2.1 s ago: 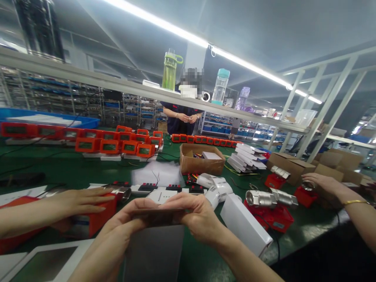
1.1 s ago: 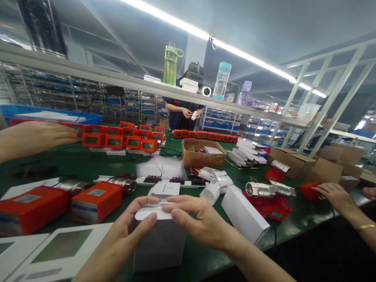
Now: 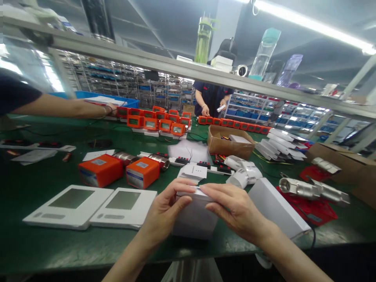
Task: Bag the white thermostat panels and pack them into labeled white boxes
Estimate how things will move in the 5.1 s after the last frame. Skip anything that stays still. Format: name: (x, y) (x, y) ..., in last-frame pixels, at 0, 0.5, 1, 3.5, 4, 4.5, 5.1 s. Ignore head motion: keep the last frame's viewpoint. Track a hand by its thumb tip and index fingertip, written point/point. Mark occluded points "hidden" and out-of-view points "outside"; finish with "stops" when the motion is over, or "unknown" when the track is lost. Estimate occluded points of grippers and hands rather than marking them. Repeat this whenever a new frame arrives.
white cardboard box: (195, 213) (199, 209) (261, 210) hidden (294, 220) (315, 236) (297, 194)
white cardboard box: (277, 208) (277, 208) (277, 208) (277, 208) (307, 206) (322, 215) (311, 187)
right hand: (207, 206)/(199, 191) (202, 217)/(207, 191) (267, 232)/(280, 235) (333, 235)/(344, 222) (307, 239)/(326, 223) (334, 253)/(349, 234) (306, 209)/(326, 200)

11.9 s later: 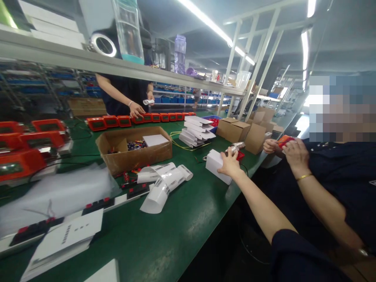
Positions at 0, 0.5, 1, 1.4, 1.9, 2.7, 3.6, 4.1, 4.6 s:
orange meter with metal valve: hidden hidden hidden hidden hidden (193, 231) (203, 199) (201, 190) (208, 191)
orange meter with metal valve: outside outside outside outside hidden (224, 198) (226, 189) (220, 182) (212, 222)
right hand: (218, 172)/(221, 154) (174, 177)/(178, 154) outside outside unknown

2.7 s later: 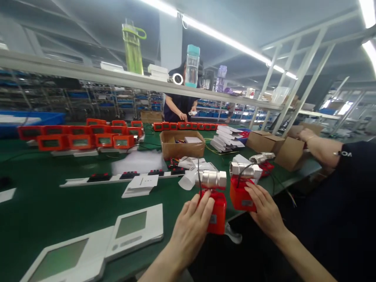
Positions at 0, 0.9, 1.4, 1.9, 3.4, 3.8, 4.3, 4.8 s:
orange meter with metal valve: (214, 204) (225, 192) (224, 185) (231, 188) (231, 188) hidden hidden hidden
orange meter with metal valve: (243, 188) (247, 188) (243, 181) (230, 188) hidden hidden hidden hidden
clear plastic bag: hidden hidden hidden hidden hidden (131, 162) (57, 209) (48, 221)
left hand: (201, 215)/(212, 199) (225, 209)/(232, 197) (229, 201)/(233, 190) outside/(178, 266) (47, 207)/(55, 197) (61, 201)/(67, 196) (62, 201)/(73, 206) (50, 200)/(53, 216)
right hand: (253, 203)/(245, 188) (253, 201)/(248, 192) (250, 192)/(244, 184) (208, 250)/(196, 243) (152, 165)/(154, 163) (136, 154)/(141, 156) (68, 199)/(77, 202) (58, 211)/(67, 213)

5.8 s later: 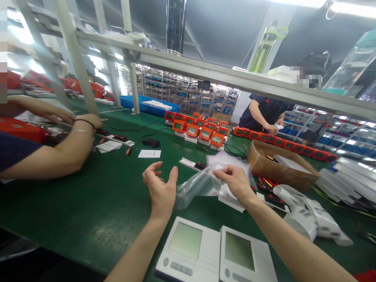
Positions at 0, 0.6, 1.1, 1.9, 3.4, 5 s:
white thermostat panel: (246, 257) (246, 257) (246, 257) (246, 257) (246, 257) (271, 253)
clear plastic bag: (200, 185) (196, 169) (199, 183) (186, 169) (193, 174) (218, 213)
white paper leaflet: hidden hidden hidden hidden (245, 190) (207, 263)
left hand: (173, 168)/(161, 165) (194, 177)/(189, 178) (178, 176)/(176, 178) (191, 181)/(189, 186) (186, 177)/(184, 183) (205, 211)/(204, 232)
right hand: (214, 169)/(219, 175) (193, 182)/(190, 183) (207, 167)/(205, 169) (201, 172)/(200, 173) (254, 185)/(250, 186) (301, 251)/(258, 244)

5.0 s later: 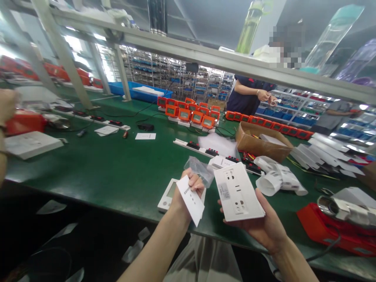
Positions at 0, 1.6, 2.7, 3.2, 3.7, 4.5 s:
white thermostat panel: (238, 193) (207, 214) (292, 253) outside outside outside
clear plastic bag: (200, 170) (203, 170) (245, 168) (256, 205) (256, 208) (248, 208)
left hand: (191, 170)/(189, 180) (195, 166)/(205, 172) (250, 189)/(250, 199) (252, 230)/(255, 233) (263, 239)/(262, 241) (261, 241)/(261, 236)
right hand: (256, 188)/(230, 189) (220, 223)/(219, 208) (303, 260)/(297, 256) outside outside/(296, 277) outside/(281, 243)

